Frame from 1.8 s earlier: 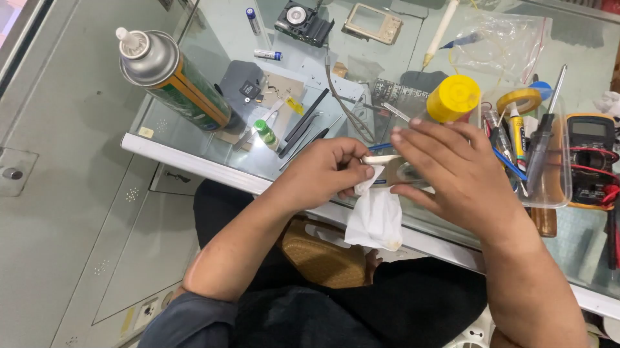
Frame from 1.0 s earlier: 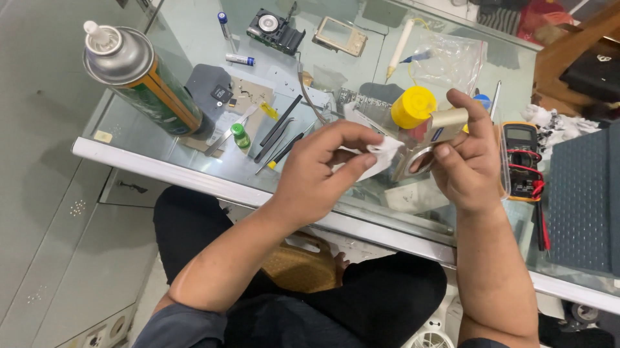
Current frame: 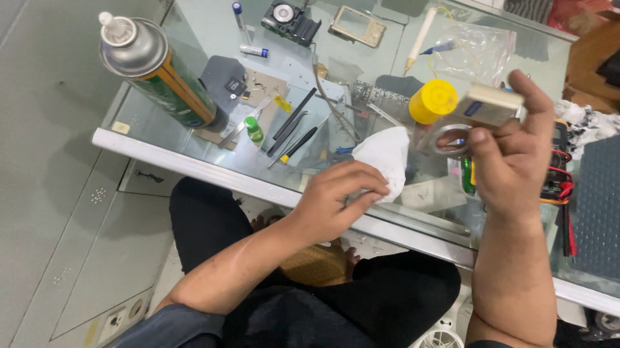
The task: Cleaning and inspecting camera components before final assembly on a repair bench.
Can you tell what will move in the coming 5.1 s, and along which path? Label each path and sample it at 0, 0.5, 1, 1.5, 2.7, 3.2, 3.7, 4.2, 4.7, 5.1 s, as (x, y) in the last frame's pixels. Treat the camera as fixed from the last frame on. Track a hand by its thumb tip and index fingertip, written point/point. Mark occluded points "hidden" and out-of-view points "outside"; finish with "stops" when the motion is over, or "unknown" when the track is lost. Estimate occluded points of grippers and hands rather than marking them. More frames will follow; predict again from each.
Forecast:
white tissue: (384, 158) (356, 178) (354, 177) (356, 176) (232, 193) (104, 137) (161, 132) (148, 128) stops
gold camera front shell with round lens hole: (473, 120) (423, 89) (356, 77) stops
gold camera back shell with screen window: (357, 27) (357, 27) (357, 27) (355, 24) (357, 175) (359, 178) (359, 178) (359, 178) (361, 176) (356, 162)
small bottle with green cap: (254, 130) (254, 130) (254, 130) (254, 130) (254, 130) (254, 130) (254, 130) (254, 130) (254, 130) (308, 160)
left hand: (381, 195)/(388, 192) (325, 202)/(326, 177) (316, 196)/(321, 175) (317, 195)/(322, 174) (195, 182)/(197, 189) (54, 119)/(46, 110) (128, 86)/(128, 118) (117, 134)/(107, 110) (265, 140)/(245, 114) (317, 164)/(320, 149)
right hand: (475, 132)/(504, 85) (429, 103)/(428, 75) (354, 68)/(343, 58) (352, 46)/outside (363, 198)/(366, 152) (384, 136)/(386, 134) (393, 148)/(392, 135) (368, 212)/(377, 153) (374, 204)/(375, 159) (365, 190)/(365, 144)

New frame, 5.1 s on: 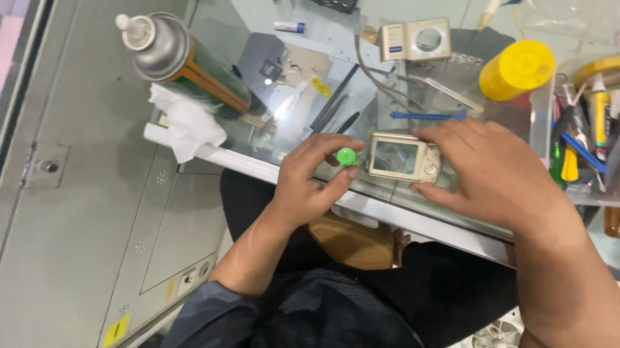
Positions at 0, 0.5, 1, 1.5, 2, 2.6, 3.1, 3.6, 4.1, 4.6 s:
gold camera back shell with screen window: (404, 158) (401, 162) (393, 171) (403, 176) (399, 174) (401, 175) (409, 172) (390, 172) (389, 172) (400, 173)
small bottle with green cap: (346, 158) (360, 162) (358, 164) (403, 163) (393, 159) (403, 159) (405, 181) (344, 177) (362, 183) (404, 184)
left hand: (355, 166)/(359, 147) (371, 173)/(374, 151) (358, 171)/(364, 155) (400, 161)/(410, 156) (390, 165)/(396, 149) (401, 164)/(406, 149) (411, 169)/(410, 182) (346, 182)/(343, 174) (359, 181)/(361, 175) (397, 181)/(401, 176)
right hand: (414, 188)/(416, 133) (410, 198)/(408, 137) (407, 211)/(405, 149) (410, 212)/(407, 148) (412, 209)/(409, 146) (417, 208)/(417, 149) (413, 200)/(416, 153) (418, 208)/(414, 151) (414, 209)/(412, 150) (417, 205)/(412, 150)

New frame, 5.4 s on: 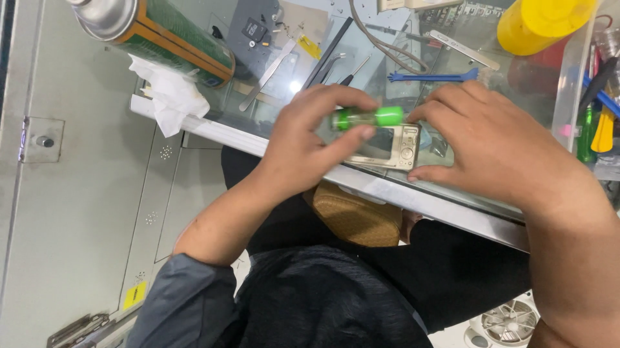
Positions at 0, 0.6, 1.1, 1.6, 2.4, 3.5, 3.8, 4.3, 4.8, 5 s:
white tissue: (170, 95) (170, 95) (170, 95) (165, 88) (281, 68) outside outside outside outside outside
gold camera back shell with screen window: (387, 147) (381, 146) (395, 132) (392, 118) (386, 77) (493, 15) (480, 8) (458, 31) (442, 38) (447, 41)
small bottle with green cap: (368, 118) outside stops
left hand: (371, 130)/(376, 107) (304, 5)/outside (324, 13)/outside (175, 124)/(137, 84) (225, 101)/(240, 74) outside outside outside (451, 15)/(481, 7) (454, 33)/(483, 34)
right hand: (412, 184)/(414, 120) (406, 179)/(411, 122) (413, 164)/(423, 106) unknown

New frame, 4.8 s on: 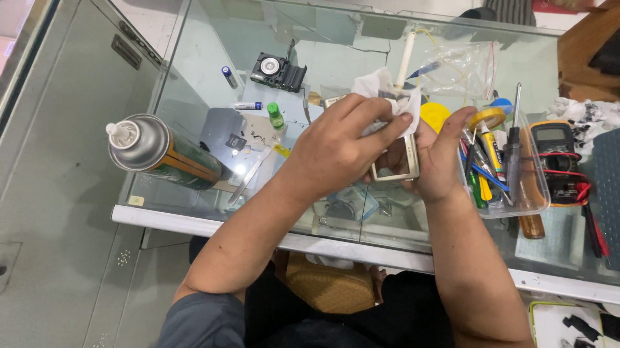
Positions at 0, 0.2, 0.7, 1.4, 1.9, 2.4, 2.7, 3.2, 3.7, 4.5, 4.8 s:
white tissue: (390, 99) (401, 112) (392, 87) (402, 103) (353, 76) (403, 105) (405, 113) (411, 121) (377, 88) (399, 108) (405, 116)
gold camera back shell with screen window: (395, 150) (397, 150) (394, 149) (399, 148) (411, 144) (419, 146) (423, 149) (414, 163) (408, 145) (414, 144) (417, 152)
left hand: (396, 136)/(412, 133) (398, 144)/(415, 146) (394, 132)/(413, 128) (397, 130)/(418, 128) (345, 95)/(362, 69) (403, 129)/(411, 123) (411, 135)/(416, 132) (418, 150)/(419, 149) (371, 113)/(383, 111) (404, 139)/(416, 141) (402, 137)/(410, 139)
right hand: (474, 108)/(372, 118) (477, 111)/(370, 113) (487, 122)/(374, 120) (475, 133)/(381, 93) (487, 116)/(387, 96) (472, 103)/(393, 105) (455, 119)/(389, 92) (419, 138)/(402, 127) (455, 143)/(391, 104) (451, 130)/(394, 107) (445, 125)/(395, 98)

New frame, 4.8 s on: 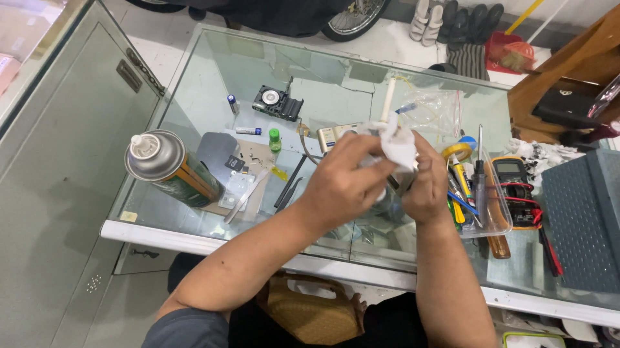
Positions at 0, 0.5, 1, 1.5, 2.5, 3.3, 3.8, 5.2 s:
white tissue: (395, 143) (393, 141) (362, 116) (384, 128) (403, 150) (399, 146) (402, 161) (394, 158)
gold camera back shell with screen window: (403, 174) (404, 173) (416, 165) (415, 163) (441, 150) (435, 155) (456, 143) (426, 143)
left hand: (393, 160)/(399, 162) (392, 158)/(400, 160) (356, 134)/(371, 122) (380, 153)/(393, 150) (397, 174)/(405, 171) (392, 171)/(401, 168) (385, 177)/(404, 177) (389, 186)/(397, 179)
right hand: (426, 152)/(383, 129) (424, 152)/(386, 136) (479, 165)/(396, 125) (467, 141)/(404, 118) (481, 127)/(436, 129) (489, 131)/(448, 173) (514, 131)/(457, 163) (471, 134)/(428, 164)

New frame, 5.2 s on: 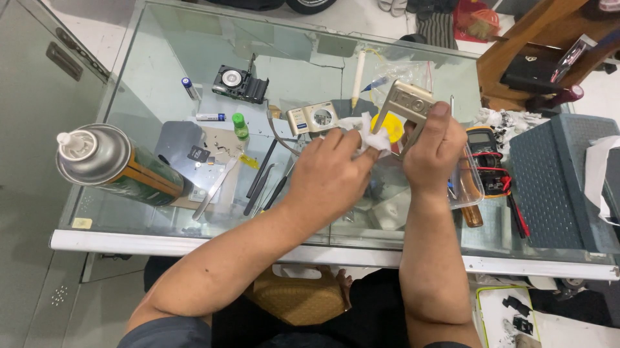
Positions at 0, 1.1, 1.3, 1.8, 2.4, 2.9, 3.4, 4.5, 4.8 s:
white tissue: (368, 135) (360, 183) (353, 196) (356, 156) (406, 164) (408, 165) (361, 168) (283, 202) (271, 204)
gold camera back shell with screen window: (401, 117) (383, 126) (370, 140) (396, 134) (412, 128) (428, 130) (415, 119) (330, 199) (319, 207)
left hand: (366, 165)/(373, 157) (363, 176)/(385, 160) (359, 170)/(380, 166) (344, 137)/(365, 120) (393, 177)/(394, 175) (394, 181)/(394, 181) (362, 149)/(374, 140) (264, 203)/(266, 185) (247, 209)/(249, 197)
right hand: (445, 105)/(404, 139) (425, 111)/(385, 101) (417, 118)/(367, 86) (439, 105)/(391, 89) (458, 101)/(403, 94) (480, 103)/(423, 95) (475, 102)/(435, 82) (357, 213)/(341, 193) (348, 218)/(334, 200)

